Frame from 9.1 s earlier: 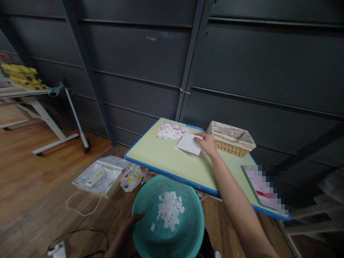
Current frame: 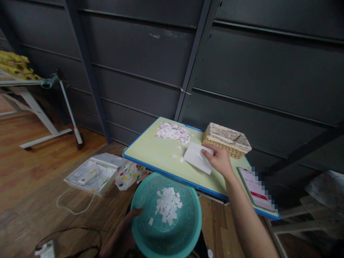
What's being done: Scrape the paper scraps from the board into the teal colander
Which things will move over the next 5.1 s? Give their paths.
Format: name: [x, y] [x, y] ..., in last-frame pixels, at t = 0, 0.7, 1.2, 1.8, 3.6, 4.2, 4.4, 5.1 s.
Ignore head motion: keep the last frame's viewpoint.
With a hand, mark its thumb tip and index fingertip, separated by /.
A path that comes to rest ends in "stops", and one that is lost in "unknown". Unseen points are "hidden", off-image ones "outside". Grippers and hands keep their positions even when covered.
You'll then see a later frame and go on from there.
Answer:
white plastic scraper: [198, 158] [191, 173] [193, 161] [190, 156] [190, 150] [194, 155] [199, 158] [191, 153]
teal colander: [167, 214] [166, 206] [166, 207] [166, 208] hidden [165, 209] stops
left hand: [142, 207]/[145, 200] [144, 199]/[149, 192] stops
right hand: [204, 150]/[201, 147] [198, 166]/[195, 162] [201, 155]/[199, 152] [198, 151]/[196, 148] [195, 146]/[192, 141] [200, 149]/[197, 144] [204, 152]/[200, 147] [198, 152]/[194, 147]

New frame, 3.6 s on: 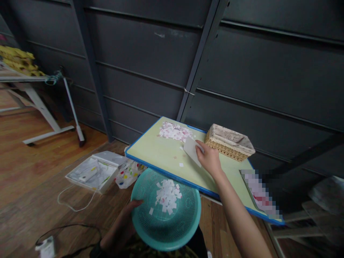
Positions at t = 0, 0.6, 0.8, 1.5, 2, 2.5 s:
white plastic scraper: [192, 150] [196, 156] [201, 159] [193, 154] [192, 158] [197, 162]
right hand: [198, 147]/[195, 142] [202, 150]/[199, 145] [206, 153]/[203, 148] [201, 153]/[197, 148] [199, 157]/[194, 152] [207, 164]/[202, 159]

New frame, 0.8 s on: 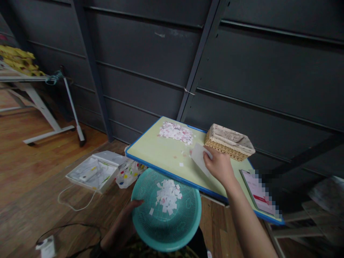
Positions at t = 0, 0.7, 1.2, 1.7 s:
white plastic scraper: [201, 159] [193, 154] [192, 158] [198, 162]
right hand: [207, 153]/[203, 148] [201, 153]/[197, 148] [199, 157]/[194, 152] [207, 164]/[202, 159]

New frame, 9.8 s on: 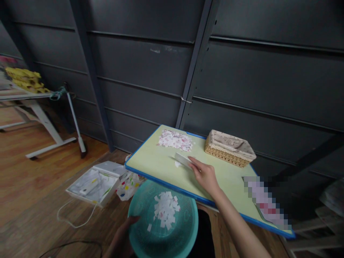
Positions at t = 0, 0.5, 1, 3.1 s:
white plastic scraper: [184, 161] [178, 170] [184, 167] [192, 151]
right hand: [191, 165]/[186, 159] [188, 177]/[181, 173] [193, 165]/[189, 162] [199, 150]/[198, 151]

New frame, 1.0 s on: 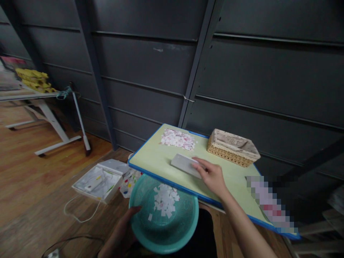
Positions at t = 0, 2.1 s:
white plastic scraper: [186, 165] [194, 150]
right hand: [195, 163]/[191, 160] [202, 149]/[201, 150]

